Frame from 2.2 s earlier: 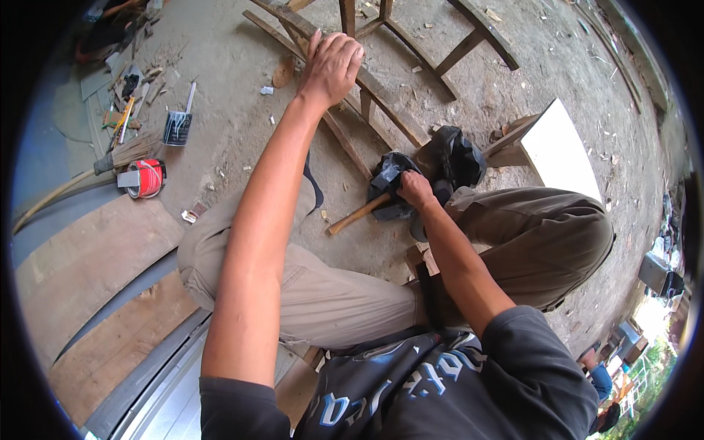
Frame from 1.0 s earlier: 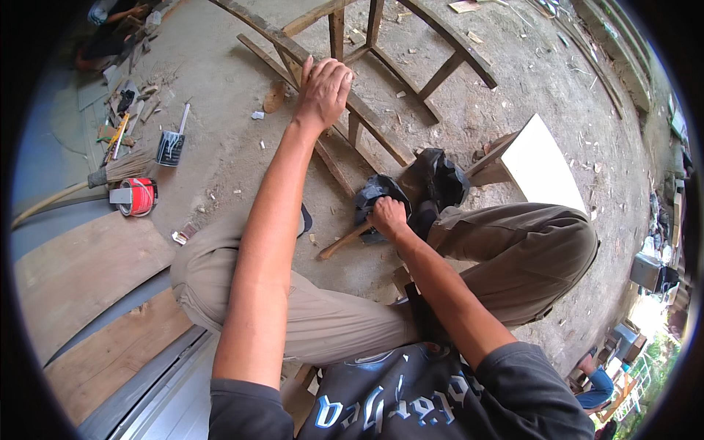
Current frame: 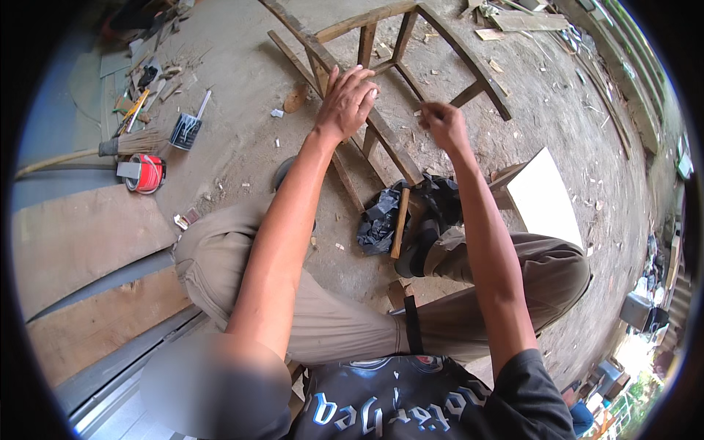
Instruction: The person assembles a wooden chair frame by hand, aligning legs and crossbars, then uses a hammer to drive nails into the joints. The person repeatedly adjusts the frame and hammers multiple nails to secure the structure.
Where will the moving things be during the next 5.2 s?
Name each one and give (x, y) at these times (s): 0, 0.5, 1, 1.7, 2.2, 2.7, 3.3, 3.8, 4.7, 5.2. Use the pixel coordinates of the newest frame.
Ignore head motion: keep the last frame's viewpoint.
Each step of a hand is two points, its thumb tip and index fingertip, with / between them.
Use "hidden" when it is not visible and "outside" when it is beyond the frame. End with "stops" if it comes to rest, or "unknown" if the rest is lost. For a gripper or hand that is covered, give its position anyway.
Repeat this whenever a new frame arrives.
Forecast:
small metal nail: (418, 112) (385, 113) (386, 124) (386, 116) (378, 115) (380, 116) (379, 117) (377, 118) (393, 107) (385, 114)
left hand: (374, 91)/(376, 87) (380, 90)/(383, 85) (386, 90)/(381, 88) stops
right hand: (423, 112)/(421, 110) (395, 113)/(401, 109) (394, 122)/(398, 116) (392, 120)/(390, 108) (386, 127)/(382, 119) (387, 126)/(384, 121) (386, 128)/(385, 123) (385, 126)/(381, 116) (401, 107)/(401, 101) (394, 115)/(394, 108)

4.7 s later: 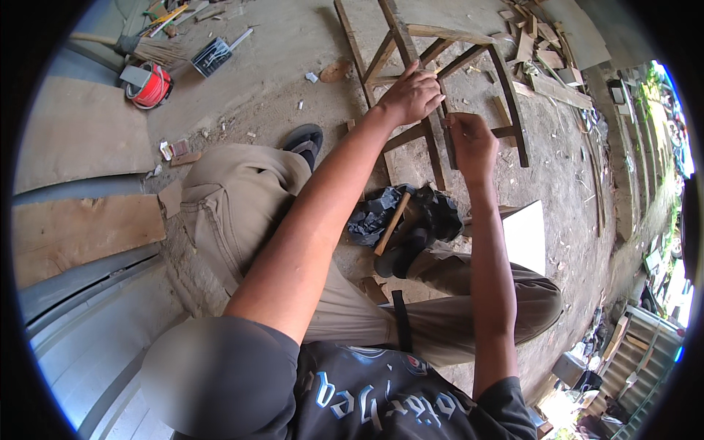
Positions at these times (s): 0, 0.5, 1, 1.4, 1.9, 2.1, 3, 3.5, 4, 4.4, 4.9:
claw hammer with wooden handle: (394, 220) (394, 220) (394, 220) (394, 220) (394, 220) (394, 220) (397, 213) (416, 204) (493, 141) (469, 148) (482, 143)
small metal nail: (447, 118) (437, 120) (438, 114) (436, 113) (432, 113) (431, 113) (426, 120) (433, 120) stops
left hand: (442, 99)/(437, 92) (441, 98)/(435, 92) (442, 98)/(437, 91) (431, 108)/(435, 99) (429, 123)/(431, 114) (429, 121)/(428, 115) (431, 125)/(427, 122) stops
right hand: (454, 121)/(455, 116) (445, 125)/(447, 119) (442, 127)/(445, 116) (442, 129)/(444, 114) (439, 129)/(442, 113) (436, 129)/(439, 113) (380, 222)/(391, 223) (405, 198)/(406, 209) (490, 172)/(486, 174) (475, 187)/(477, 184) (477, 186)/(479, 181)

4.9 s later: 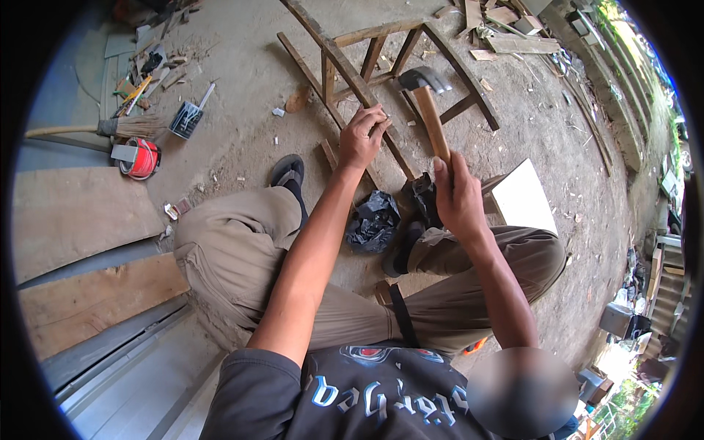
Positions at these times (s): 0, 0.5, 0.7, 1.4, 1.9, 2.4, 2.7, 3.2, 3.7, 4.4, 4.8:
claw hammer with wooden handle: (433, 123) (426, 133) (435, 133) (442, 133) (450, 131) (464, 154) (462, 164) (452, 177) stops
short wooden crossbar: (415, 153) (415, 153) (415, 153) (415, 153) (415, 153) (415, 153) (415, 153) (411, 150) (414, 144) (413, 158) (372, 171)
small metal nail: (387, 118) (386, 119) (384, 119) hidden hidden hidden hidden hidden (369, 124) stops
left hand: (388, 122)/(383, 120) (386, 125)/(383, 120) (377, 129)/(382, 121) (388, 102)/(393, 101) (387, 102)/(379, 102) (377, 90)/(363, 77) (371, 94)/(373, 101) (374, 94)/(377, 101) (379, 95)/(375, 103) (377, 96)/(373, 102) (382, 86)/(380, 91)
right hand: (434, 166)/(438, 161) (433, 170)/(439, 168) (435, 169)/(441, 168) (439, 172)/(444, 171) (446, 171)/(451, 172) (457, 172)/(465, 179) (447, 181)/(456, 178) (431, 175)/(432, 169) (440, 142)/(447, 139) (418, 152)/(428, 146) (405, 152)/(414, 136)

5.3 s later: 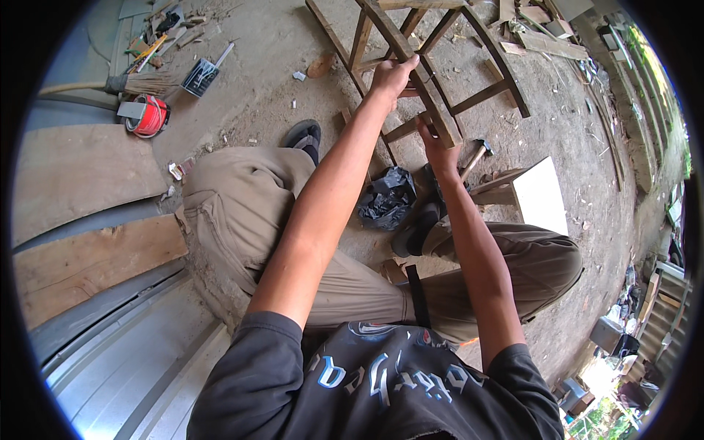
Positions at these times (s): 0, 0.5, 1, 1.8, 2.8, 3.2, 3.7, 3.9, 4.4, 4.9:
short wooden crossbar: (405, 129) (401, 118) (396, 117) (392, 123) (395, 116) (394, 118) (396, 117) stops
left hand: (416, 59)/(414, 64) (422, 67)/(417, 74) (420, 71)/(418, 79) (413, 78)/(410, 87) (412, 81)/(413, 89) (414, 110)/(414, 101) (415, 107)/(415, 100) (414, 109)/(414, 100) (411, 117)/(411, 103) (409, 115)/(413, 103)
right hand: (418, 122)/(426, 115) (408, 114)/(418, 108) (405, 106)/(414, 98) (401, 114)/(417, 107) (419, 114)/(425, 97) (418, 116)/(425, 98) (418, 118)/(427, 100) stops

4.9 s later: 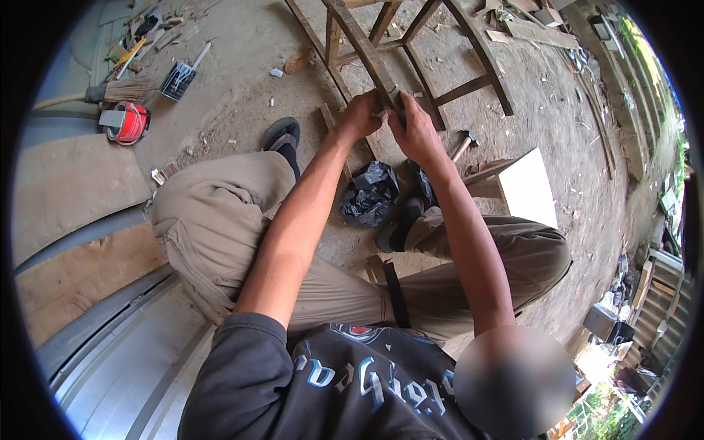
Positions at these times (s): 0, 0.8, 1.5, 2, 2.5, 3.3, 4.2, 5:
claw hammer with wooden handle: (459, 152) (459, 152) (459, 152) (453, 156) (448, 142) (421, 135) (479, 136) (423, 136)
left hand: (387, 110)/(391, 97) (383, 109)/(388, 98) (395, 50)/(374, 61) (388, 57)/(365, 63) (387, 55)/(367, 70) (387, 61)/(369, 68) stops
right hand: (390, 115)/(401, 93) (389, 115)/(400, 95) (399, 109)/(405, 96) (439, 167)/(445, 170) (447, 155)/(445, 169) (428, 183)/(430, 186) (433, 186)/(432, 187) (423, 180)/(425, 191)

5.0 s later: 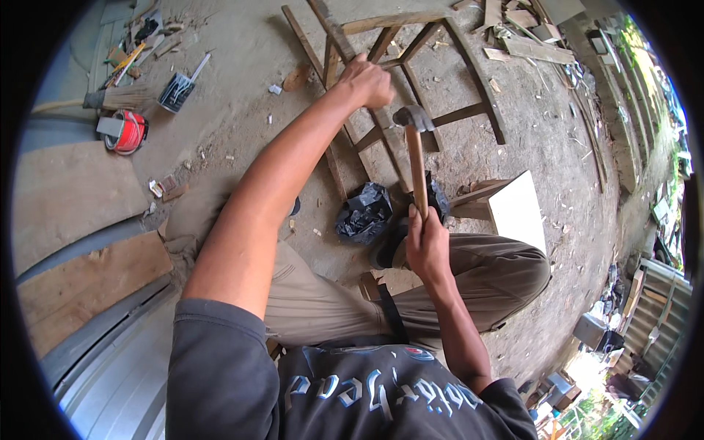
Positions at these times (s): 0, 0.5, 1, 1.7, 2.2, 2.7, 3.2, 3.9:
claw hammer with wooden handle: (418, 167) (471, 166) (418, 172) (415, 175) (412, 111) (389, 110) (395, 111) (393, 113)
left hand: (386, 88)/(369, 93) (387, 90)/(370, 92) (387, 87)/(370, 90) (389, 88)/(371, 92) (390, 77)/(382, 72) (394, 145)/(396, 134) (395, 140)/(394, 134) (393, 136)/(393, 130)
right hand: (416, 212)/(418, 221) (439, 221)/(430, 229) (414, 212)/(414, 222) (412, 217)/(413, 227) (392, 153)/(415, 155) (395, 154)/(410, 152) stops

